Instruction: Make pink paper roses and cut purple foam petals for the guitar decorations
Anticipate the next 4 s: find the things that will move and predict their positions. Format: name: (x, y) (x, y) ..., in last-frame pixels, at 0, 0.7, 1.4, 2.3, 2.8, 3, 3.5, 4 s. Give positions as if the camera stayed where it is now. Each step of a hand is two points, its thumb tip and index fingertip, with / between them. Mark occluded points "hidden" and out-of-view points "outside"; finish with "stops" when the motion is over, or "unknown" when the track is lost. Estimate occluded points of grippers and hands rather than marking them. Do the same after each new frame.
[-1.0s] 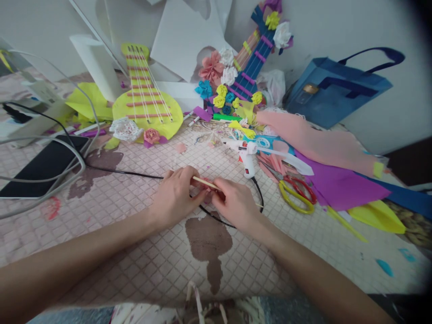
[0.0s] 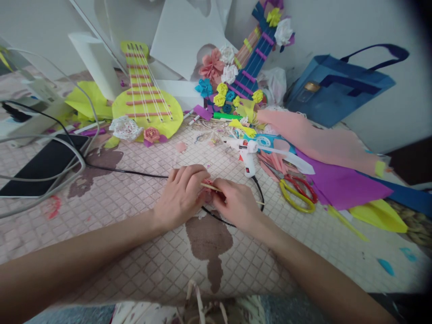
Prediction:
left hand: (206, 188)/(210, 177) (206, 188)/(209, 182) (206, 187)/(211, 184) (210, 192)/(211, 192) (206, 189)/(209, 188) (206, 187)/(209, 185) (205, 190)/(205, 189) (205, 193)/(208, 193)

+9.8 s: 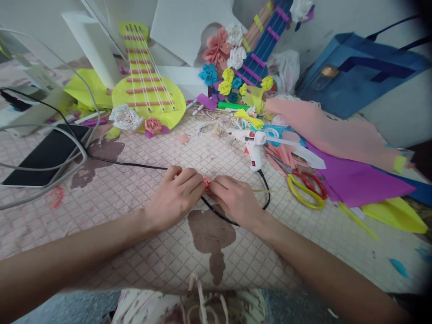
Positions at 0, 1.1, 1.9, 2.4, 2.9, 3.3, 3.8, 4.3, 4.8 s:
thin wooden stick: (238, 191) (244, 191) (291, 177) (262, 168) stops
white hot glue gun: (253, 144) (253, 144) (253, 144) (253, 144) (253, 144) (253, 143) (274, 172) (253, 191) (247, 193)
right hand: (210, 191)/(210, 194) (244, 194)/(244, 198) (277, 163)/(275, 165) (285, 169)/(287, 164) (283, 160)/(286, 156) (247, 159)/(251, 160) (267, 192)/(274, 199) (253, 209)/(248, 203) (246, 211)/(252, 215)

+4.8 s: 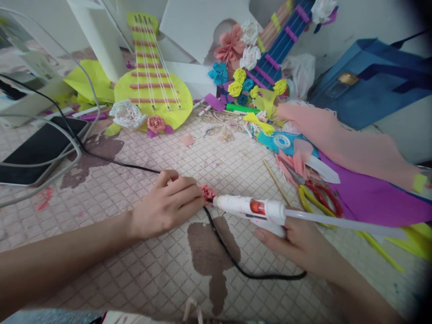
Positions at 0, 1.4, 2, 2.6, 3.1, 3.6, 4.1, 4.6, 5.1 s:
pink paper rose: (207, 193) (209, 193) (209, 191) (209, 188) (209, 187) (208, 183) (206, 180) (203, 180) (201, 180)
white hot glue gun: (259, 211) (260, 216) (272, 214) (279, 210) (285, 198) (279, 166) (266, 145) (267, 147) (259, 142)
left hand: (202, 200)/(206, 202) (206, 202)/(207, 199) (208, 195)/(209, 187) (208, 193)/(211, 179) (209, 193)/(211, 178) (204, 189)/(211, 171) (200, 185)/(210, 166) (200, 185)/(209, 165) (197, 186)/(208, 165)
right hand: (255, 230)/(261, 234) (259, 232)/(263, 236) (267, 232)/(263, 231) (270, 227)/(264, 221) (270, 216)/(268, 223) (267, 181)/(265, 181) (258, 163)/(261, 153) (261, 164)/(261, 160) (253, 160)/(254, 158)

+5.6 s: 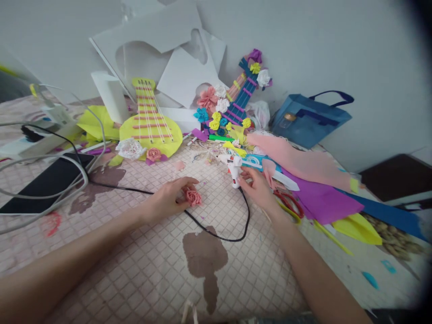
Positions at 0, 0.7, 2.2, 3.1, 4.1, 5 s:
thin wooden stick: (247, 192) (247, 192) (235, 201) (215, 204) (219, 198) (218, 205)
right hand: (239, 178)/(239, 170) (253, 192)/(255, 194) (235, 203)/(234, 205) (214, 205)/(207, 208) (214, 201)/(212, 201) (209, 210)/(210, 211)

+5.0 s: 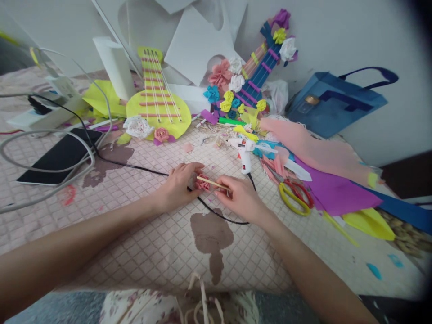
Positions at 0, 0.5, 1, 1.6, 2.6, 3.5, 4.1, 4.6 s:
left hand: (200, 189)/(204, 169) (202, 187)/(205, 169) (202, 186)/(205, 168) (204, 186)/(205, 167) (209, 184)/(199, 183) (204, 184)/(207, 170) (204, 187)/(205, 157) (206, 186)/(216, 176)
right hand: (218, 192)/(218, 194) (210, 193)/(208, 196) (216, 190)/(209, 188) (213, 189)/(209, 189) (215, 186)/(214, 189) (213, 188)/(208, 186) stops

